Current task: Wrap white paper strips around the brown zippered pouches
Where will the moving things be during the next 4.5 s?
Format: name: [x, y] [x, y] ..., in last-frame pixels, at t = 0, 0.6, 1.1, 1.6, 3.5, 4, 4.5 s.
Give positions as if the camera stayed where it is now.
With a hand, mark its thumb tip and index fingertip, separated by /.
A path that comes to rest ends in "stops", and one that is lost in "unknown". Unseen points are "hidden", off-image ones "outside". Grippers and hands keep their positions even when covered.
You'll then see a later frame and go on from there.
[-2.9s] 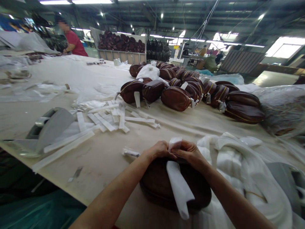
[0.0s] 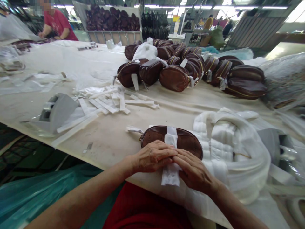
brown zippered pouch: [172, 144] [172, 144] [172, 143] [170, 141] hidden hidden [180, 148]
wide white wrapping strip: [171, 159] [171, 160] [169, 159] [169, 156] hidden hidden [181, 153]
left hand: [172, 162]/[178, 156] [172, 167]/[177, 160] [165, 164]/[172, 160] [164, 164]/[173, 159] unknown
right hand: [180, 166]/[170, 160] [181, 168]/[174, 166] [178, 167]/[171, 167] [184, 168]/[174, 166] unknown

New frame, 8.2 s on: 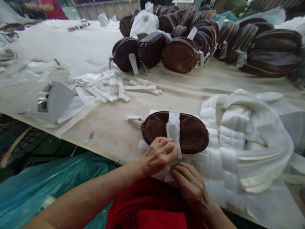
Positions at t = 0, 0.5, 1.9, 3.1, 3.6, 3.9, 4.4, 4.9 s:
brown zippered pouch: [175, 132] [175, 134] [179, 137] [164, 132] [164, 131] [170, 133] [179, 136] [182, 137]
wide white wrapping strip: [173, 143] [173, 149] [173, 127] [176, 131] [176, 131] [174, 131] [171, 133] [171, 133]
left hand: [176, 153]/[179, 150] [174, 152]/[178, 149] [171, 154]/[176, 149] [170, 150]/[182, 148] [170, 150]/[180, 148] [170, 152]/[178, 148] stops
right hand: [178, 177]/[170, 175] [184, 187]/[172, 184] [176, 135]/[175, 139] outside outside [291, 203]/[282, 195] [179, 132]/[179, 137] [172, 130]/[177, 125]

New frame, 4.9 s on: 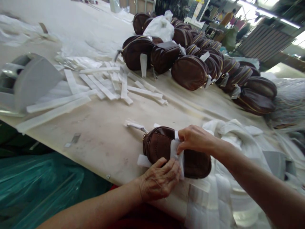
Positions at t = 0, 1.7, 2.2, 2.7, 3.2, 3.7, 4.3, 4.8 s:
brown zippered pouch: [176, 151] outside stops
brown zippered pouch: [190, 73] [190, 73] [191, 72] [184, 74] [180, 141] [180, 142] [172, 148] [184, 162]
wide white wrapping strip: hidden [210, 52] [210, 52] [210, 56] [205, 111] [204, 118] [157, 135] [159, 199]
left hand: [175, 178]/[181, 172] [188, 141]/[198, 140] [189, 131]/[188, 130] unknown

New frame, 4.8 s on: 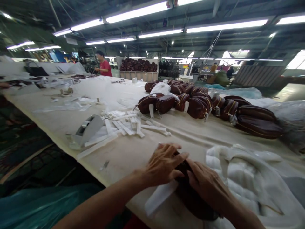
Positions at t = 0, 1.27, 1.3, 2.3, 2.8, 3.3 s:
brown zippered pouch: [188, 184] [150, 145] [152, 145] [158, 158] [166, 160] hidden
narrow white paper strip: [153, 128] [153, 126] [154, 126] [163, 150] [168, 150] hidden
wide white wrapping strip: [161, 197] hidden hidden [157, 182] [163, 187] hidden
left hand: [185, 173]/[186, 158] [167, 155]/[166, 148] [167, 156]/[166, 149] [165, 156]/[164, 151] [168, 155]/[169, 145] unknown
right hand: [189, 170]/[183, 161] [161, 129]/[158, 131] [162, 129]/[160, 130] [170, 158]/[167, 150] [173, 159]/[170, 150] outside

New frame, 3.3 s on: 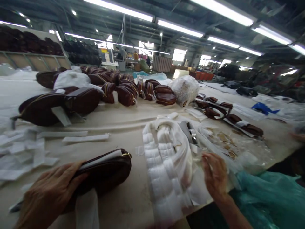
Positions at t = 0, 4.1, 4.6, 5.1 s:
wide white wrapping strip: hidden [112, 151] [118, 179] [119, 178]
right hand: [202, 161]/[200, 156] [105, 153]/[108, 153] [110, 175]/[104, 161] [110, 173]/[107, 164]

